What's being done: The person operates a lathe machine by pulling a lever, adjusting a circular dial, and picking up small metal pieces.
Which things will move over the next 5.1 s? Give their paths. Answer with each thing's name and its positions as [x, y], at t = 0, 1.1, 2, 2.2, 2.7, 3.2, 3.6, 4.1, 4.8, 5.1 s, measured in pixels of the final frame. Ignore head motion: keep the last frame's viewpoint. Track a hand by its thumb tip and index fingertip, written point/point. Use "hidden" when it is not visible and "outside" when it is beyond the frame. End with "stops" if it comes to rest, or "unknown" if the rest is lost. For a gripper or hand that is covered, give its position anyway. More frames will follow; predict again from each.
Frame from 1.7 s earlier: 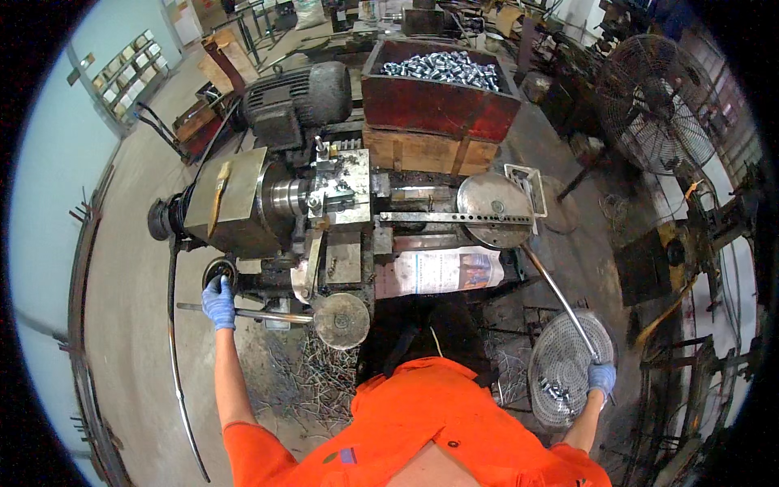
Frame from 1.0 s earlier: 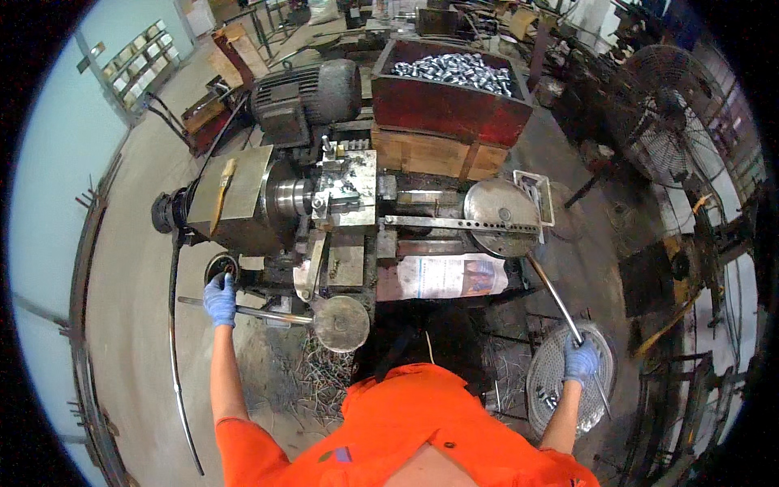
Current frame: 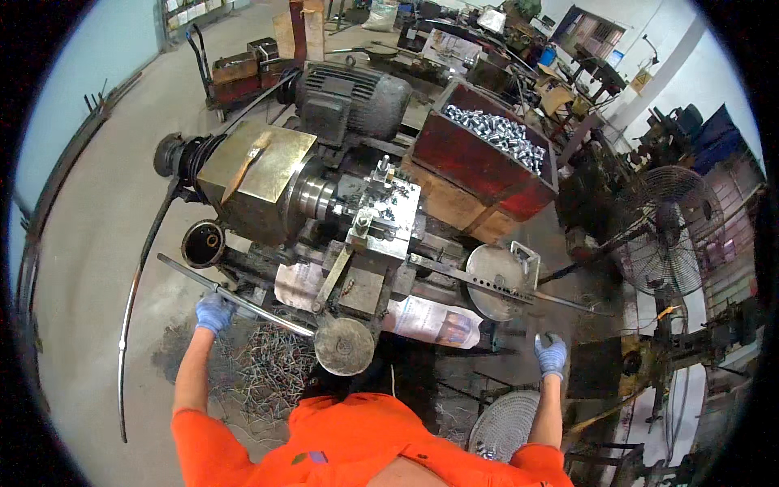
long curved metal lever: [131, 292] [131, 292] [133, 307] [154, 312] [162, 284] [153, 328] stops
wooden-handled brush: [247, 163] [247, 163] [247, 163] [247, 163] [247, 163] [248, 163] [335, 215] [264, 179] hidden hidden
small shiny metal piece: [341, 207] [341, 207] hidden hidden [355, 196] [470, 270] [478, 334] [494, 344] [525, 452] hidden
left hand: [225, 297]/[220, 297] [172, 307]/[174, 301] [126, 314]/[132, 330] [150, 326]/[153, 343] [170, 293]/[154, 280] [248, 194]/[241, 173] [327, 231]/[328, 218] [260, 198]/[257, 187] [256, 262]/[250, 252] [264, 269]/[261, 267]
right hand: [539, 337]/[552, 333] [364, 194]/[384, 195] [317, 221]/[337, 212] [315, 223]/[338, 212] [349, 191]/[380, 197] [449, 263]/[460, 250] [472, 337]/[477, 333] [491, 345]/[497, 342] [523, 447]/[525, 457] [486, 465]/[493, 469]

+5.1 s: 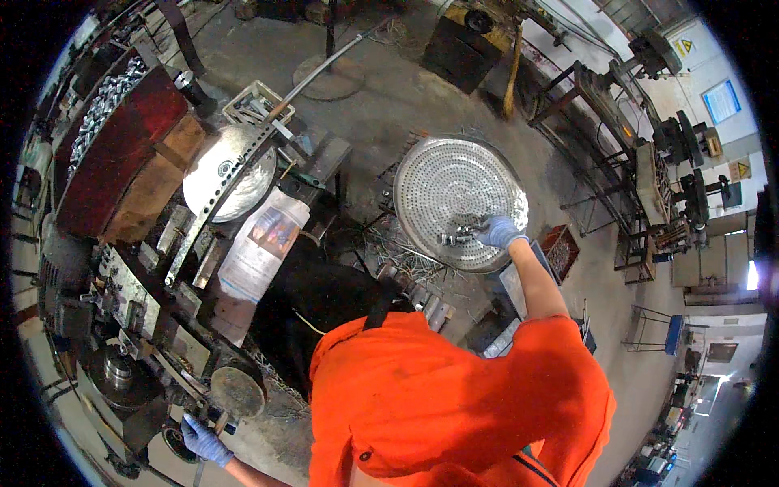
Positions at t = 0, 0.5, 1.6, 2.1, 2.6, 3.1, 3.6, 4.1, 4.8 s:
wooden-handled brush: hidden hidden hidden [108, 425] [108, 425] [108, 425] [108, 425] [106, 421] [148, 387]
small shiny metal piece: hidden [479, 216] [193, 401] [122, 363] [123, 353] [122, 355] [120, 358] stops
left hand: [184, 414]/[187, 411] [182, 421]/[183, 418] [187, 404]/[196, 399] outside outside outside outside [125, 422]/[113, 422] [149, 389]/[148, 388]
right hand: [474, 237]/[486, 228] [472, 213]/[484, 211] [224, 428]/[213, 397] [141, 377]/[136, 352] [139, 369]/[130, 341] [138, 372]/[133, 342] [133, 374]/[129, 345] [221, 274]/[227, 262] [284, 245]/[288, 238]

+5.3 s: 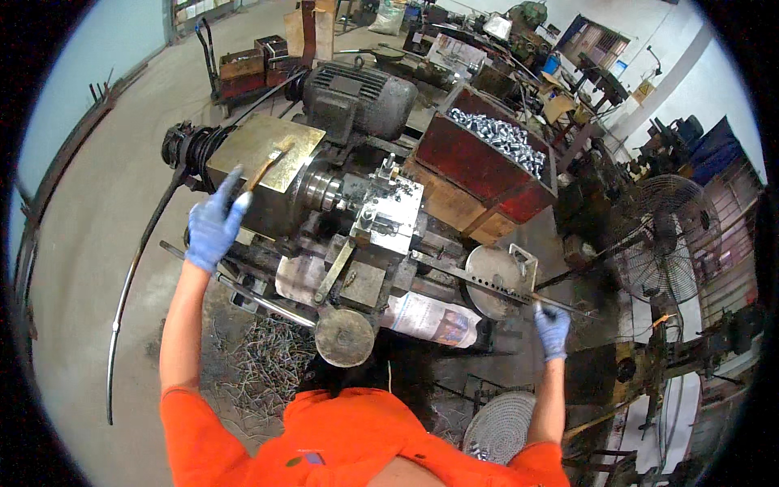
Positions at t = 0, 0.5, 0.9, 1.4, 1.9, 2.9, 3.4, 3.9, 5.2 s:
steel feed lever with disc and perforated bar: [561, 306] [558, 314] [550, 358] [535, 368] [535, 370] [533, 372] [531, 373] [531, 376] [524, 381]
left hand: [235, 197]/[231, 178] [228, 305]/[221, 302] [228, 292]/[222, 287] [195, 247]/[200, 265] [202, 246]/[206, 263] [200, 245]/[206, 262] [200, 244]/[205, 259] stops
right hand: [534, 308]/[539, 309] [547, 320]/[561, 312] [548, 366]/[560, 364] [548, 425]/[553, 429] [546, 426]/[551, 434] [541, 434]/[547, 439] [540, 435]/[546, 441] [538, 437]/[544, 444] [532, 440]/[538, 447]

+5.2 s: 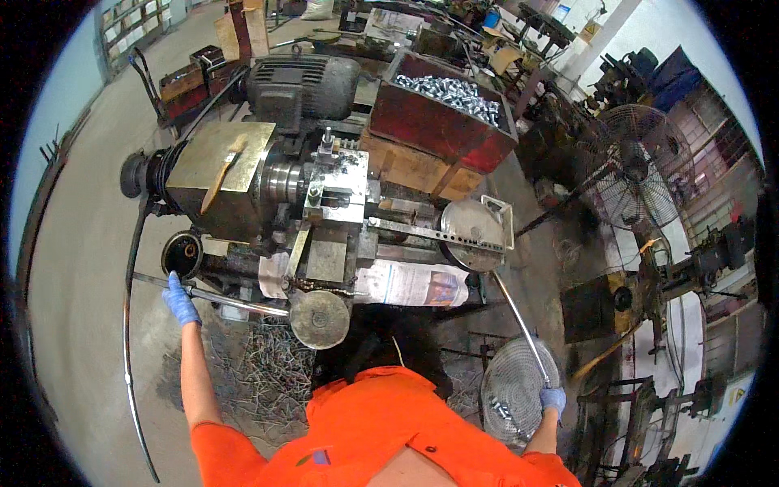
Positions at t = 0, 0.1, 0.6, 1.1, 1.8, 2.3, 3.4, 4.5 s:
long curved metal lever: [127, 331] [127, 331] [127, 331] [127, 331] [127, 331] [127, 331] [147, 336] [146, 334]
steel feed lever with disc and perforated bar: [525, 329] [525, 329] [523, 331] [542, 262] [549, 261] stops
wooden-handled brush: [224, 169] [224, 169] [224, 169] [224, 169] [224, 169] [224, 169] [224, 169] [264, 190]
small shiny metal piece: hidden hidden hidden [304, 186] [304, 186] [304, 186] [293, 182] [459, 242]
left hand: [173, 270]/[180, 277] [173, 271]/[180, 277] [171, 272]/[178, 283] [177, 275]/[187, 283] [236, 311]/[230, 313] [218, 330]/[213, 331] [151, 342]/[148, 355] [262, 205]/[255, 191]
right hand: [546, 387]/[554, 393] [545, 387]/[553, 393] [524, 348]/[535, 344] [540, 265]/[556, 257] [472, 318]/[475, 317] [355, 300]/[356, 288] [281, 200]/[305, 191] [448, 244]/[456, 232]

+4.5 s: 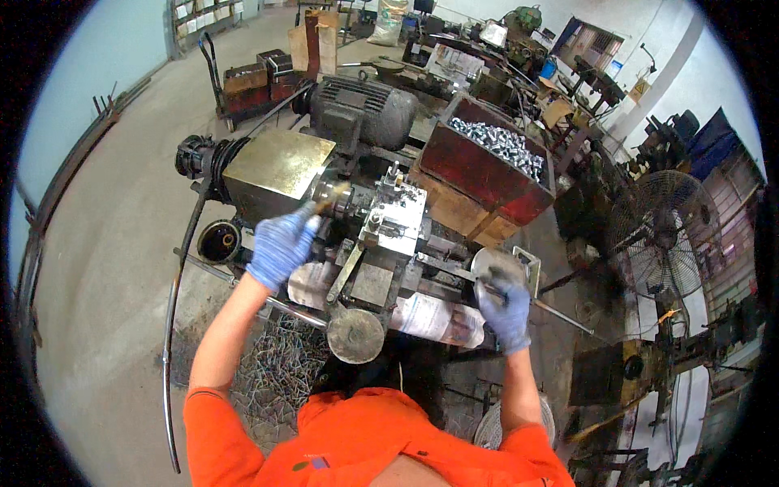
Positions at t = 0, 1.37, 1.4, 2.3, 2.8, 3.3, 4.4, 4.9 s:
long curved metal lever: [172, 312] [172, 312] [172, 312] [172, 312] [172, 312] [172, 312] [169, 311] [129, 283]
wooden-handled brush: [321, 205] hidden hidden hidden hidden [278, 167] stops
small shiny metal piece: [489, 286] [537, 442] [526, 449] hidden hidden hidden hidden hidden
small shiny metal piece: hidden hidden hidden [486, 440] [569, 405] [404, 240] [348, 207] [361, 205]
left hand: [316, 217]/[311, 203] [217, 178]/[208, 164] [216, 180]/[208, 170] [195, 220]/[192, 238] [169, 228]/[172, 243] [138, 298]/[134, 292] [169, 348]/[159, 342] [131, 285]/[128, 280]
right hand: [479, 287]/[488, 277] [531, 434]/[532, 442] [523, 438]/[525, 447] [489, 436]/[497, 441] [585, 413]/[572, 406] [403, 265]/[408, 256] [328, 189]/[351, 188] [362, 183]/[376, 190]

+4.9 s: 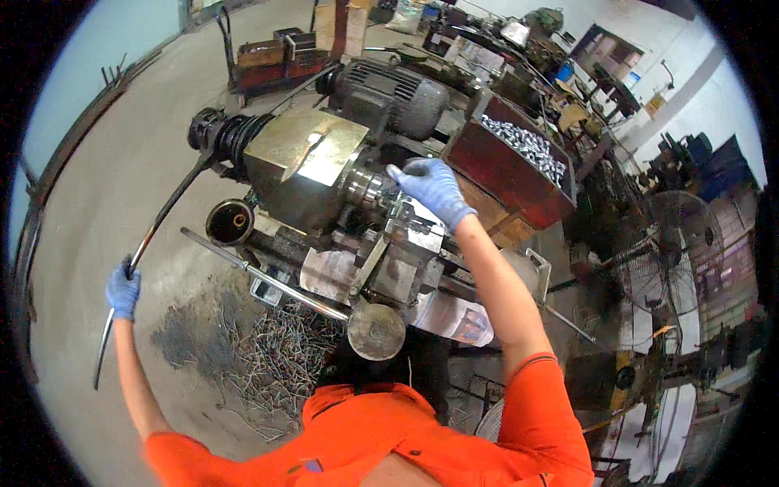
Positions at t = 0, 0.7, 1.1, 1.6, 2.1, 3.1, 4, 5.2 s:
long curved metal lever: [133, 265] [154, 287] stops
steel feed lever with disc and perforated bar: [570, 324] [562, 316] [571, 318] [570, 314] [547, 357] [532, 375] [530, 380] [520, 381]
steel lathe tool carriage: [419, 224] [419, 224] [423, 211] [424, 204] [407, 205] [402, 203] stops
left hand: [133, 266]/[130, 261] [264, 290]/[257, 287] [253, 279]/[250, 277] [220, 279]/[213, 268] [214, 237]/[212, 249] [220, 241]/[218, 248] stops
right hand: [394, 174]/[406, 182] [567, 306]/[567, 315] [575, 308]/[573, 319] [565, 325]/[574, 317] [556, 395]/[560, 398] [546, 430]/[553, 434] [544, 433]/[550, 439] [539, 438]/[545, 443]

